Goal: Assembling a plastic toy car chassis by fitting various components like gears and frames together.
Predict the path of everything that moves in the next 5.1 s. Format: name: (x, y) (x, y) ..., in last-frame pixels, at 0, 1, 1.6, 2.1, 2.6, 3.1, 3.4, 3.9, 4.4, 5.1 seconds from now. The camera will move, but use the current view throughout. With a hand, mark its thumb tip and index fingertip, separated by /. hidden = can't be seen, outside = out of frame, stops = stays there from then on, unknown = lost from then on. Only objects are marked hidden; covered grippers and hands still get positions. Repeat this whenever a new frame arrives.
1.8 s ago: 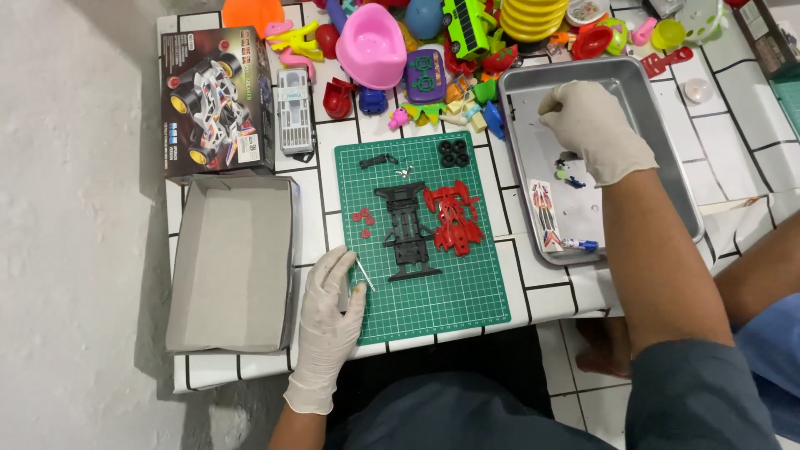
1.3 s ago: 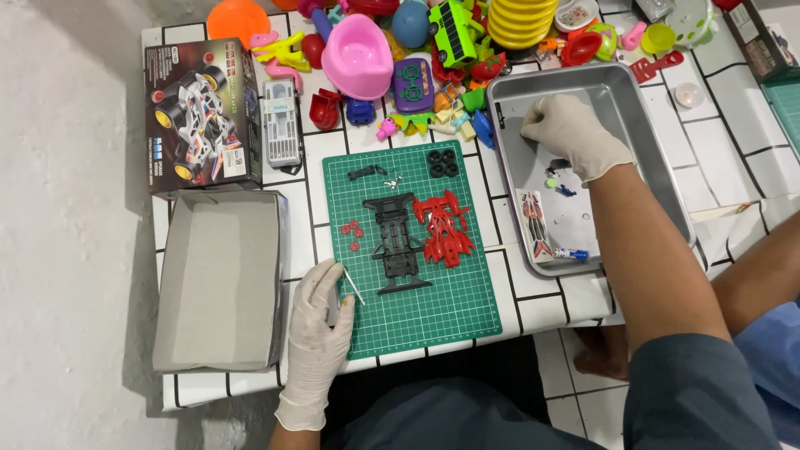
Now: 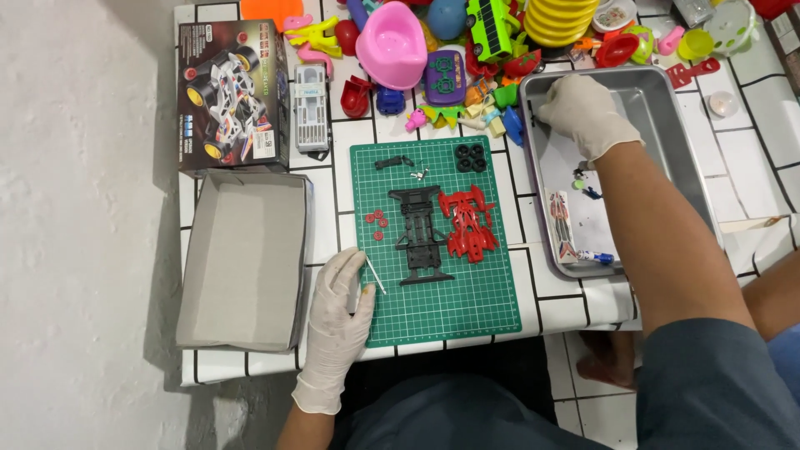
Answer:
black plastic gear cover: hidden hidden (531, 120) (539, 118) (477, 133) (418, 147) (420, 150) (423, 156) stops
right hand: (549, 111)/(550, 115) (380, 257)/(389, 253) (502, 220)/(492, 205) (540, 119)/(534, 115) (529, 112)/(534, 111) (423, 150)/(430, 146) (414, 158)/(420, 151) (613, 175)/(592, 171) (583, 183)/(576, 170) (593, 182)/(581, 175)

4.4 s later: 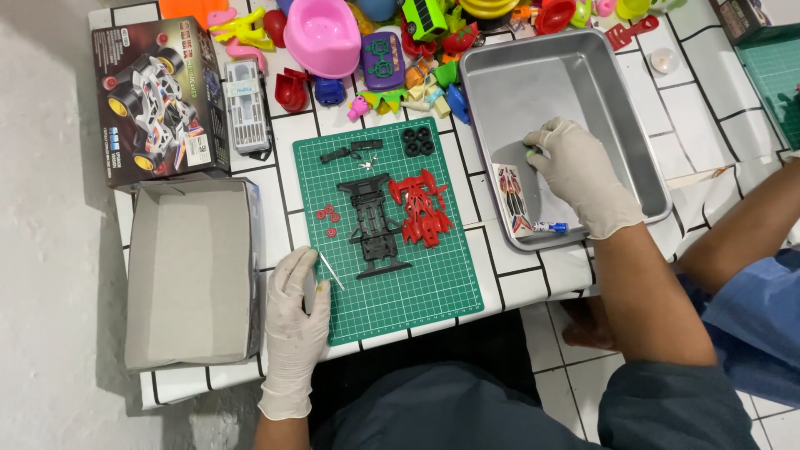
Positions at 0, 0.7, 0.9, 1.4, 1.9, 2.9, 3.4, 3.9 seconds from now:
light green gear: (531, 154) hidden hidden hidden (425, 190) hidden hidden hidden
right hand: (532, 155)/(526, 142) (543, 152)/(531, 147) (545, 155)/(533, 150) (544, 146)/(544, 135) (431, 189)/(425, 171) (360, 173)/(348, 169) (365, 225)/(350, 216) (404, 288)/(393, 280)

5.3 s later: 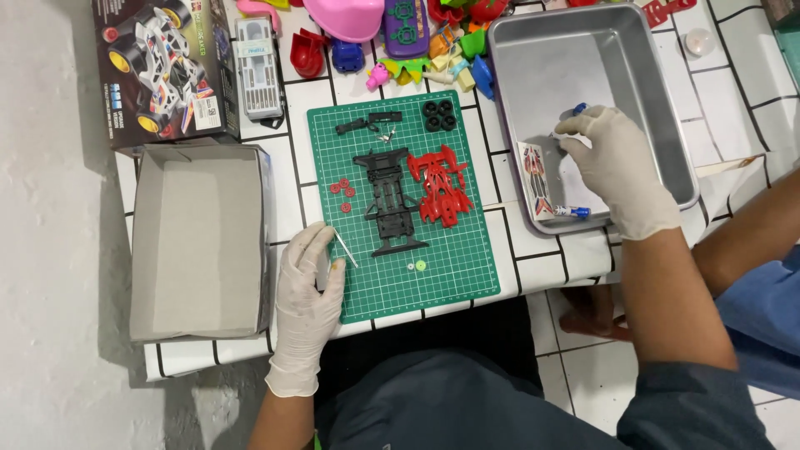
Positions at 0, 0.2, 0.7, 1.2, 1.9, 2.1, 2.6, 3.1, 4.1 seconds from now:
sticker sheet: (536, 181) (536, 181) (536, 181) (536, 181) (536, 181) (536, 181) (528, 172) (575, 114) (535, 126)
left hand: (337, 260)/(330, 230) (337, 259)/(330, 229) (339, 258)/(334, 229) (336, 259)/(326, 230) (337, 258)/(314, 226) (339, 259)/(317, 227) (344, 261)/(326, 227) (338, 260)/(327, 229) (348, 149)/(341, 138)
right hand: (562, 139)/(557, 131) (555, 135)/(549, 134) (570, 178)/(570, 194) (561, 178)/(566, 190) (351, 222)/(356, 222) (350, 225)/(351, 221) (513, 205)/(531, 172) (623, 116)/(619, 105) (394, 126)/(396, 120)

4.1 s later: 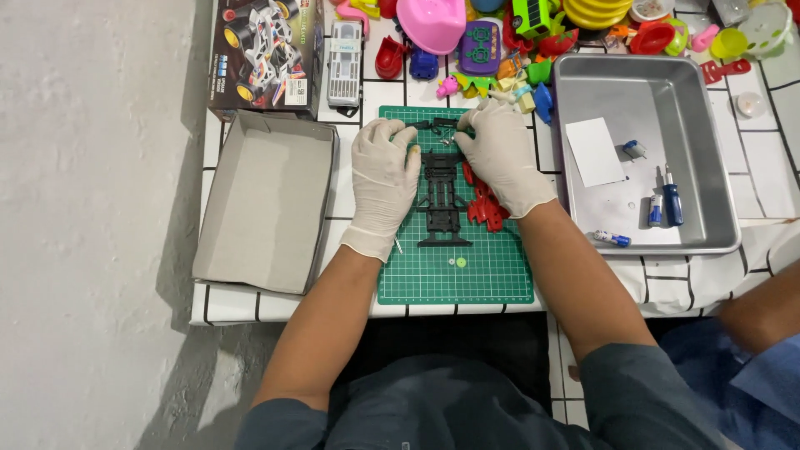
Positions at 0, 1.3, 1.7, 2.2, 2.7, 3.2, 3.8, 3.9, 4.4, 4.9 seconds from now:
metal battery contact: hidden (454, 166) (458, 211) (447, 212) (444, 211) hidden hidden hidden (447, 218) (447, 218)
left hand: (418, 145)/(414, 134) (450, 168)/(456, 158) (444, 186)/(452, 149) (448, 191)/(454, 154) (447, 192)/(454, 154) (446, 192)/(454, 154) (447, 192)/(455, 153) (447, 191)/(455, 151) (425, 150)/(432, 135) (422, 149)/(427, 136)
right hand: (459, 134)/(462, 129) (460, 170)/(457, 165) (462, 214)/(465, 209) (452, 214)/(455, 213) (452, 213)/(449, 211) (451, 213)/(446, 208) (451, 219)/(449, 217) (450, 216)/(446, 213) (508, 135)/(499, 128) (451, 138)/(446, 131)

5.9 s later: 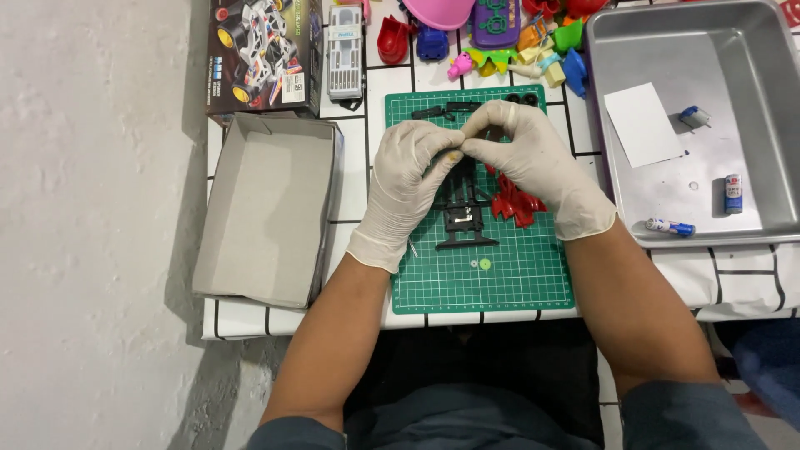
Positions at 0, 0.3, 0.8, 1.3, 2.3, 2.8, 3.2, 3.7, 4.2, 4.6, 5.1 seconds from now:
left hand: (460, 148)/(466, 138) (453, 145)/(454, 138) (452, 143)/(455, 136) (456, 147)/(455, 130) (450, 149)/(455, 114) (453, 171)/(456, 124) (448, 173)/(454, 128) (447, 173)/(453, 129) (448, 172)/(453, 131) (449, 173)/(454, 131) (452, 172)/(461, 126)
right hand: (457, 150)/(457, 138) (455, 147)/(452, 127) (455, 148)/(449, 139) (456, 148)/(449, 139) (470, 159)/(464, 153) (466, 210)/(466, 210) (460, 203)/(460, 210) (462, 201)/(465, 208) (456, 205)/(455, 198) (456, 207)/(458, 198) (463, 206)/(465, 197)

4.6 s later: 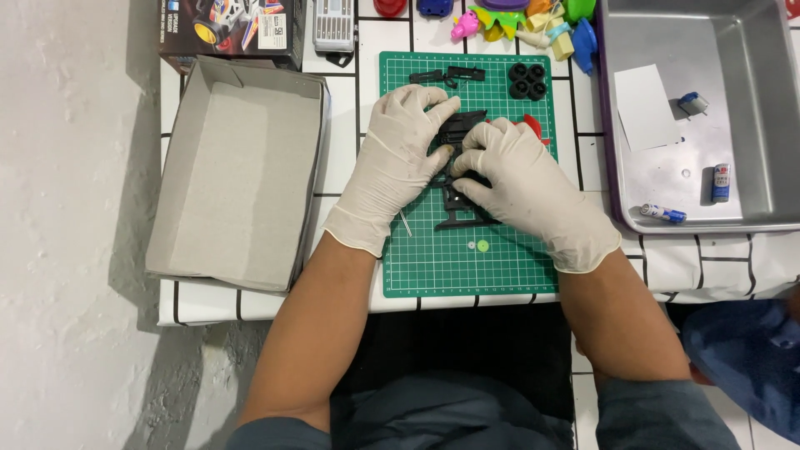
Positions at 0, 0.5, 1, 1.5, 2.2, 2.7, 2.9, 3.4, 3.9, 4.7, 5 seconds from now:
small black switch piece: (451, 82) (451, 82) (451, 82) (451, 82) (451, 82) (451, 82) (451, 82) (451, 82) (469, 88) (457, 100) (442, 82)
left hand: (447, 148)/(457, 102) (448, 147)/(462, 96) (448, 149)/(463, 96) (448, 148)/(463, 96) (449, 137)/(462, 93) (416, 109)/(427, 73) (416, 107)/(426, 65) (430, 105)/(438, 82) (450, 116)/(460, 87) (457, 106)/(454, 96) (441, 89)/(440, 90)
right hand: (454, 185)/(455, 176) (462, 185)/(464, 175) (465, 187)/(466, 180) (465, 184)/(468, 178) (481, 155)/(469, 157) (493, 93)/(481, 75) (478, 80)/(464, 71) (471, 84)/(479, 87) (475, 101)/(470, 99) (459, 100)/(447, 85) (449, 116)/(445, 85)

